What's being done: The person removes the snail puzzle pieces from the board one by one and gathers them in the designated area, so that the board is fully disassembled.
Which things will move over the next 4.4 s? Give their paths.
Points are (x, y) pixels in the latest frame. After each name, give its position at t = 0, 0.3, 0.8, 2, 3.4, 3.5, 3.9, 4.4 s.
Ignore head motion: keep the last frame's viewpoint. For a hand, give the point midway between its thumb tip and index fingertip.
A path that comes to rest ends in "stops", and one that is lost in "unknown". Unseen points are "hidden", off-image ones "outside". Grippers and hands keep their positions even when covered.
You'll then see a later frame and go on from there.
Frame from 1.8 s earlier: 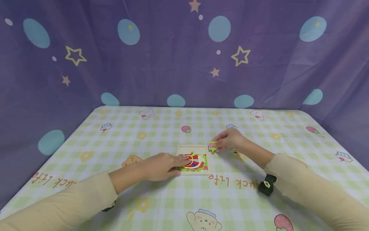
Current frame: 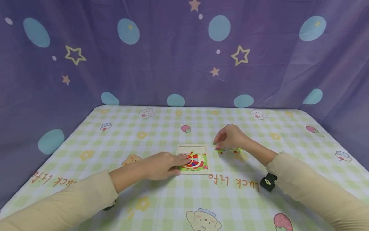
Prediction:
green puzzle piece with small red patch: (202, 158) (202, 158) (202, 158) (203, 157) (222, 156) (225, 156) (237, 159) (253, 160)
right hand: (212, 145) (203, 149) (196, 157) (199, 159) (220, 153) (223, 154) (235, 156) (250, 158)

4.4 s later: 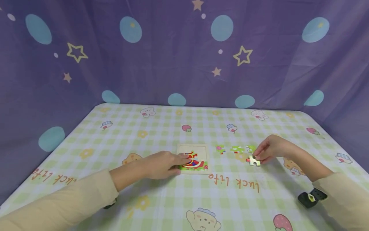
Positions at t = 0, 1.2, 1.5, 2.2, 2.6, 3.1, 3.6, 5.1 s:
right hand: (251, 159) (254, 159) (254, 157) (226, 148) (207, 149) (193, 154) (190, 154) (189, 154)

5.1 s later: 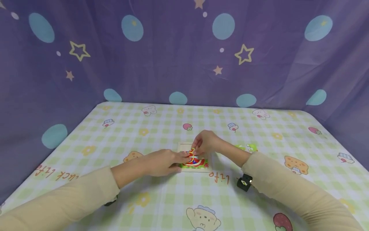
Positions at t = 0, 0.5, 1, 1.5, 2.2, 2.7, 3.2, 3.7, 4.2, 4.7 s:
red, yellow and blue shell puzzle piece: (194, 154) (194, 154) (194, 154) (195, 151) (208, 153) (224, 154) (240, 158) stops
right hand: (189, 152) (190, 152) (190, 152) (192, 150) (204, 150) (220, 149) (234, 154) (238, 156) stops

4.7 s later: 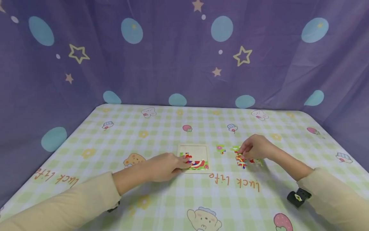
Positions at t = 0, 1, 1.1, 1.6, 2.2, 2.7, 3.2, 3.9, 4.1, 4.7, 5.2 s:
red shell puzzle piece with green edge: (186, 155) (186, 155) (186, 155) (186, 155) (185, 155) (186, 156) (186, 155) (185, 155) (185, 155) (187, 150) (200, 149)
right hand: (236, 158) (203, 151) (198, 152) (186, 155) (184, 154) (183, 154) (183, 154) (182, 153) (181, 153) (182, 150) (196, 146)

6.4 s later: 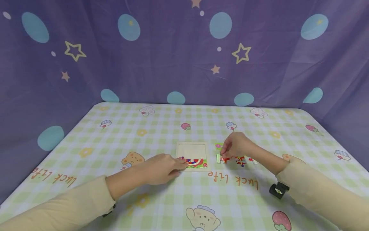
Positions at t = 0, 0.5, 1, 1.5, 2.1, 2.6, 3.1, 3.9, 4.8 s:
right hand: (219, 156) (215, 156) (198, 162) (198, 162) (198, 162) stops

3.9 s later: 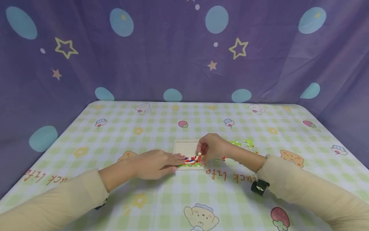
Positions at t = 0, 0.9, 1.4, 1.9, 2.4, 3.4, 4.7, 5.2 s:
corner puzzle piece with mushroom: (201, 160) (202, 159) (215, 161) (232, 162) (251, 169) (260, 170) hidden hidden
right hand: (196, 160) (195, 158) (208, 159) (224, 159) (245, 166) (253, 159) (196, 159) (189, 164)

